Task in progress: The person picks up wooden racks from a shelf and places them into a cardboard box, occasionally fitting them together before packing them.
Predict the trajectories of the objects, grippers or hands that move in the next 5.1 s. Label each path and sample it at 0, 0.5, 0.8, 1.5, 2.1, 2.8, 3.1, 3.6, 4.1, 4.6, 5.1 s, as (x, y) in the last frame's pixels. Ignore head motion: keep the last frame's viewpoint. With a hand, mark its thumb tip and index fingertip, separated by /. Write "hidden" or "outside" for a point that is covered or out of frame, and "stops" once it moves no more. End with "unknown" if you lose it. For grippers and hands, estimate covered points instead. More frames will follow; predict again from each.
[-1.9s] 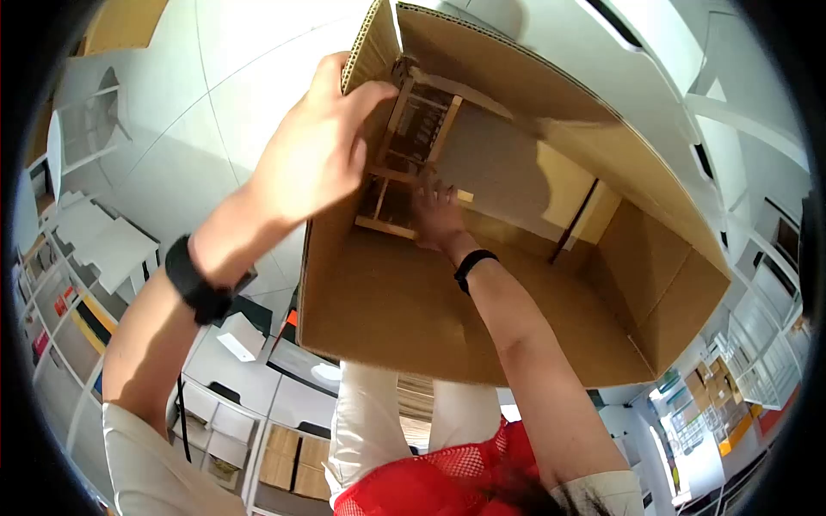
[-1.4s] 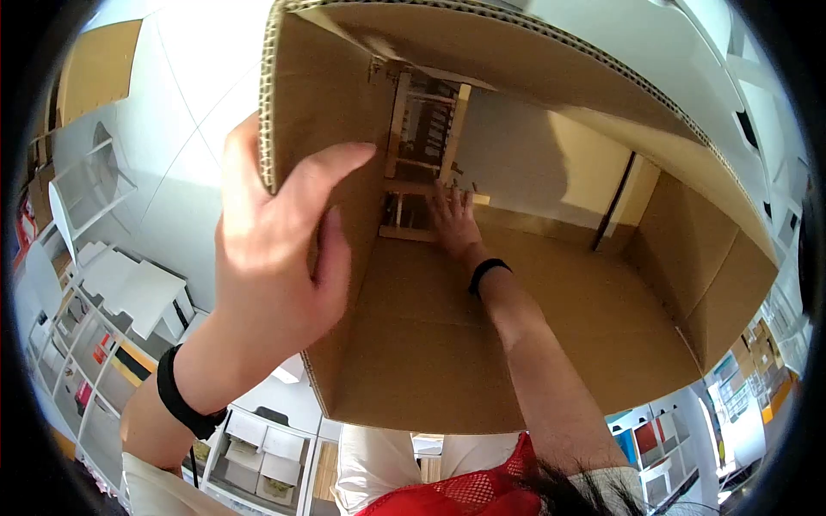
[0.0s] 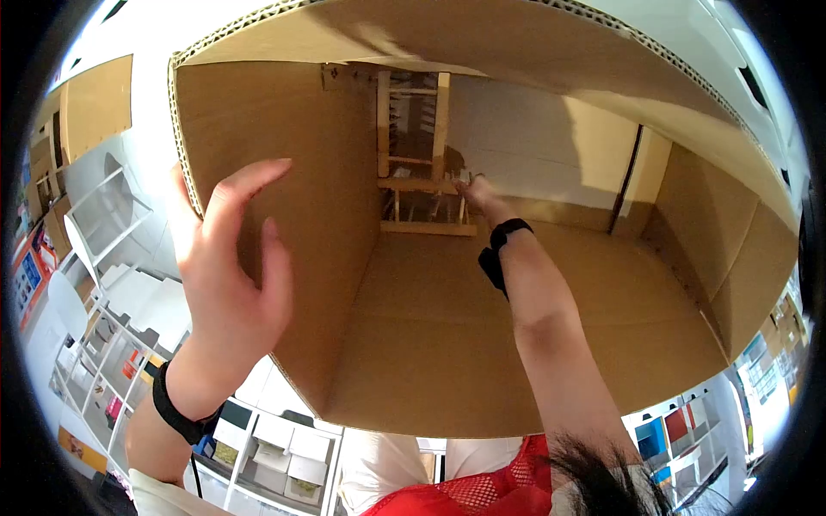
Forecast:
left hand: (247, 226)/(279, 166) (258, 229)/(247, 154) (358, 404)/(264, 351) (293, 505)/(294, 479) (696, 490)/(701, 475) unknown
right hand: (451, 183)/(467, 184) (537, 236)/(554, 211) (675, 360)/(669, 326) (533, 457)/(529, 451) (647, 482)/(643, 474) (694, 438)/(687, 434) (698, 425)/(692, 421) (781, 354)/(779, 348) unknown

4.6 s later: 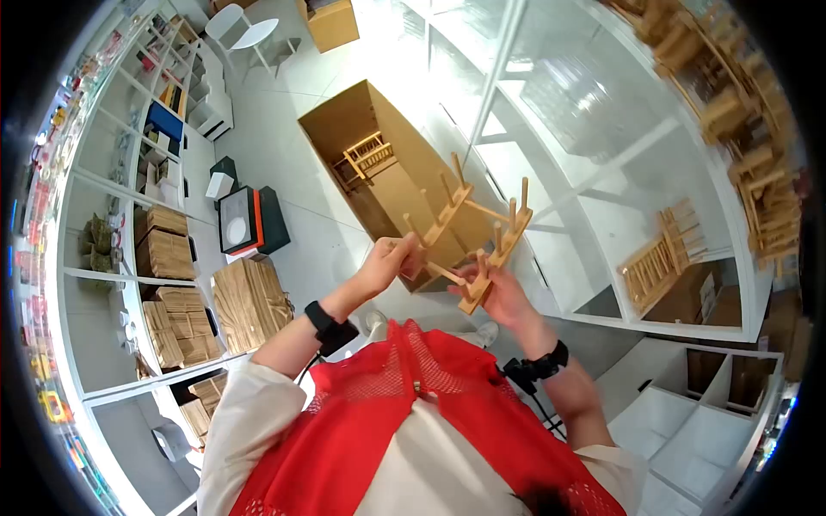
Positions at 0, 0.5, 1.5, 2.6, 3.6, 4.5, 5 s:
wooden peg rack: (470, 235) (390, 186) (367, 141) (364, 153) (364, 149) (384, 174) (382, 176)
left hand: (412, 236)/(409, 261) (293, 152)/(300, 150) (344, 96)/(345, 96) (344, 97)/(344, 97) (343, 98)/(344, 99) (340, 97)/(337, 98) (338, 95)/(335, 93)
right hand: (493, 258)/(472, 254) (383, 185)/(382, 189) (365, 149)/(372, 151) (364, 166)/(368, 166) (366, 157)/(369, 161) (384, 182)/(391, 181) (384, 180)/(388, 182)

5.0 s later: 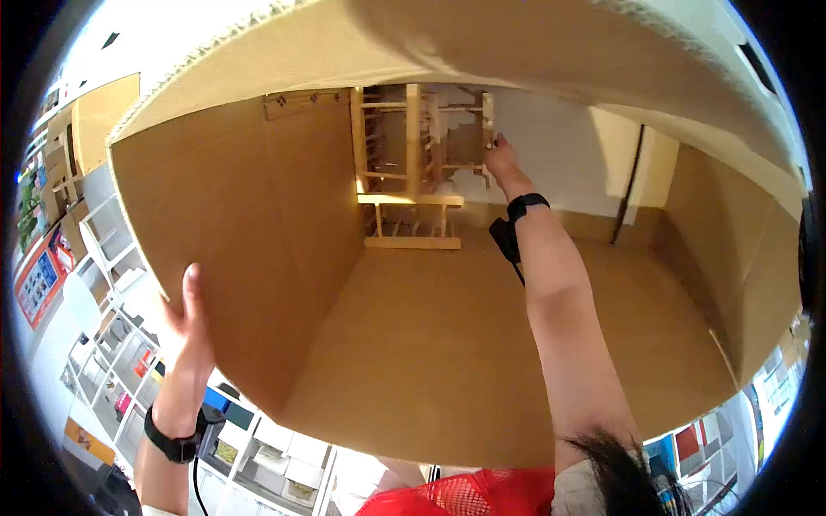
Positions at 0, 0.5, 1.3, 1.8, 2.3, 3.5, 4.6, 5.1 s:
left hand: (187, 266)/(180, 254) (219, 274)/(172, 256) (273, 507)/(276, 488) (454, 483)/(451, 467) unknown
right hand: (483, 150)/(487, 140) (647, 246)/(638, 228) (578, 501)/(566, 494) (606, 509)/(599, 501) (699, 492)/(699, 485) unknown

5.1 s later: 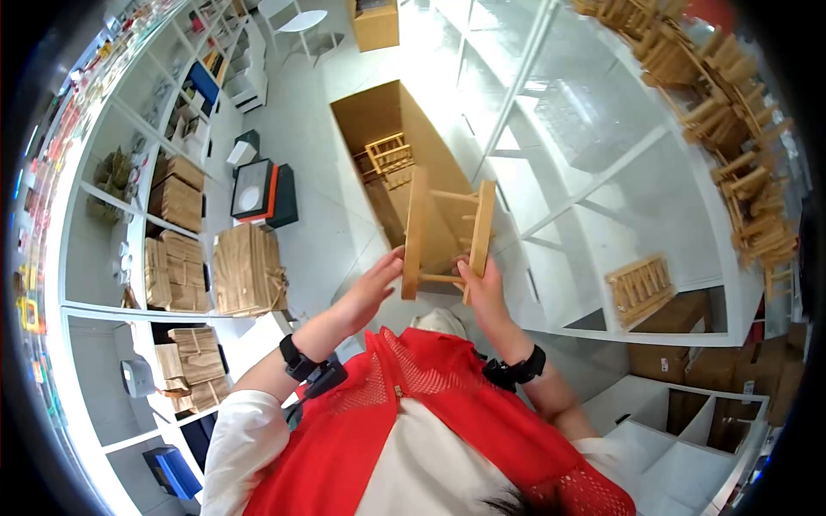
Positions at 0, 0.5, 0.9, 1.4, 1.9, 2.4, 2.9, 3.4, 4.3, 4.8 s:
wooden peg rack: (447, 236) (397, 185) (414, 174) (393, 165) (404, 179) (402, 176) stops
left hand: (400, 260)/(398, 243) (356, 179)/(364, 151) (323, 93)/(329, 82) (377, 117)/(378, 119) (390, 162)/(391, 159) (395, 161)/(396, 158) (387, 174)/(392, 164) (385, 168)/(389, 165) (375, 124)/(377, 126) (360, 71)/(365, 74)
right hand: (464, 262)/(466, 255) (394, 192)/(397, 191) (404, 164)/(411, 166) (393, 158)/(398, 163) (402, 180)/(408, 185) (400, 178)/(404, 181) (399, 173)/(404, 177) (399, 173)/(405, 177) (402, 179)/(409, 188) (255, 278)/(256, 283)

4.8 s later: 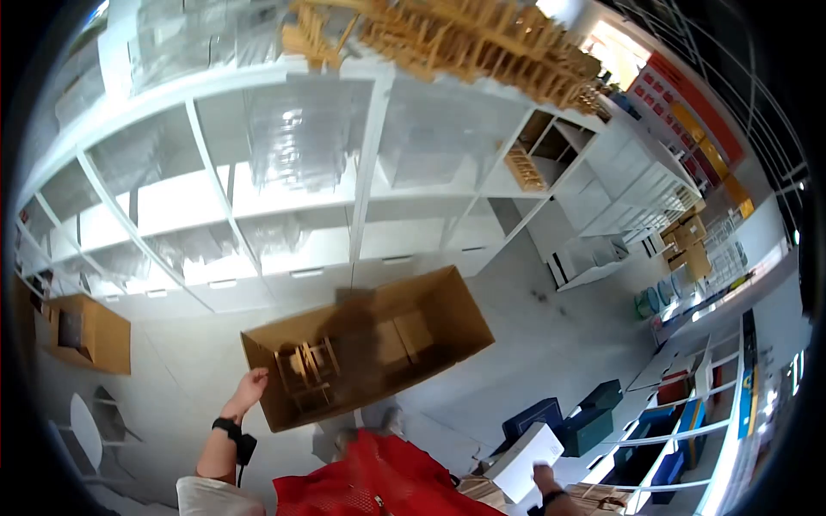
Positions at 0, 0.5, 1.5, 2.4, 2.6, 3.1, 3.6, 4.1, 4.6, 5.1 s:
wooden peg rack: hidden hidden hidden (567, 46) (572, 29) (609, 72) (530, 175) (510, 243) (544, 187) (586, 136)
wooden peg rack: hidden hidden hidden (595, 56) (595, 56) (595, 56) (595, 56) (560, 37) (617, 31) (645, 105)
left hand: (265, 379)/(267, 374) (302, 361)/(302, 361) (541, 157)/(546, 147) (569, 100)/(571, 90) (570, 99)/(570, 90) (611, 81)/(595, 74) (537, 198)/(544, 193) (519, 272)/(525, 257) (563, 217)/(557, 206) (597, 151)/(584, 147)
right hand: (528, 466)/(529, 464) (545, 462)/(541, 468) (615, 228)/(616, 210) (566, 53)/(567, 61) (577, 40)/(572, 42) (614, 87)/(611, 71) (583, 40)/(573, 36) (554, 25)/(545, 30) (599, 19)/(591, 13) (638, 123)/(642, 103)

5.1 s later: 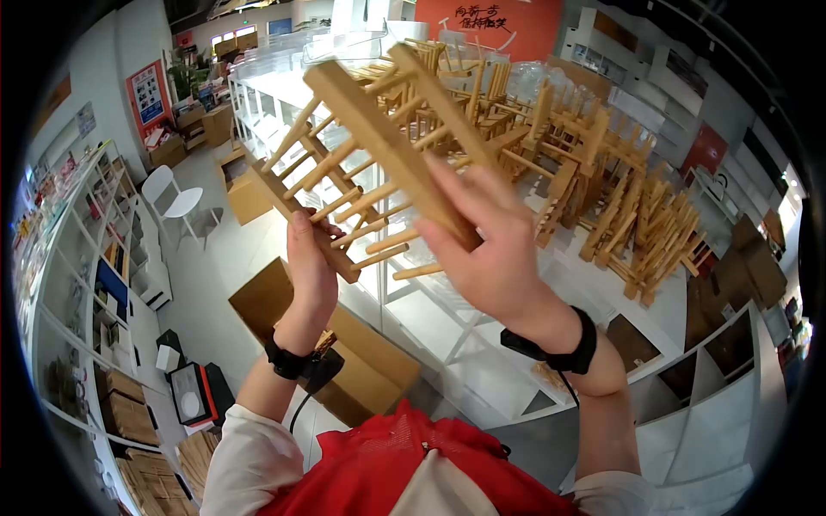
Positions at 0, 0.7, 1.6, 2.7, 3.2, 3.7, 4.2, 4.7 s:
wooden peg rack: (316, 200) (335, 230) (379, 227) (202, 335) (257, 335) (303, 350) (297, 363) (300, 362)
wooden peg rack: (407, 152) (400, 198) (377, 243) (216, 346) (264, 342) (311, 351) (303, 369) (304, 366)
left hand: (295, 213)/(315, 214) (321, 235)/(342, 238) (339, 262)/(360, 264) (204, 332)/(210, 344) (246, 325)/(255, 337) (285, 303)/(286, 308) (298, 351)/(304, 348) (304, 346)/(310, 342)
right hand: (431, 219)/(439, 158) (411, 252)/(417, 214) (401, 288)/(400, 241) (232, 312)/(230, 334) (283, 321)/(271, 328) (314, 332)/(319, 343) (308, 351)/(310, 362) (318, 359)/(323, 367)

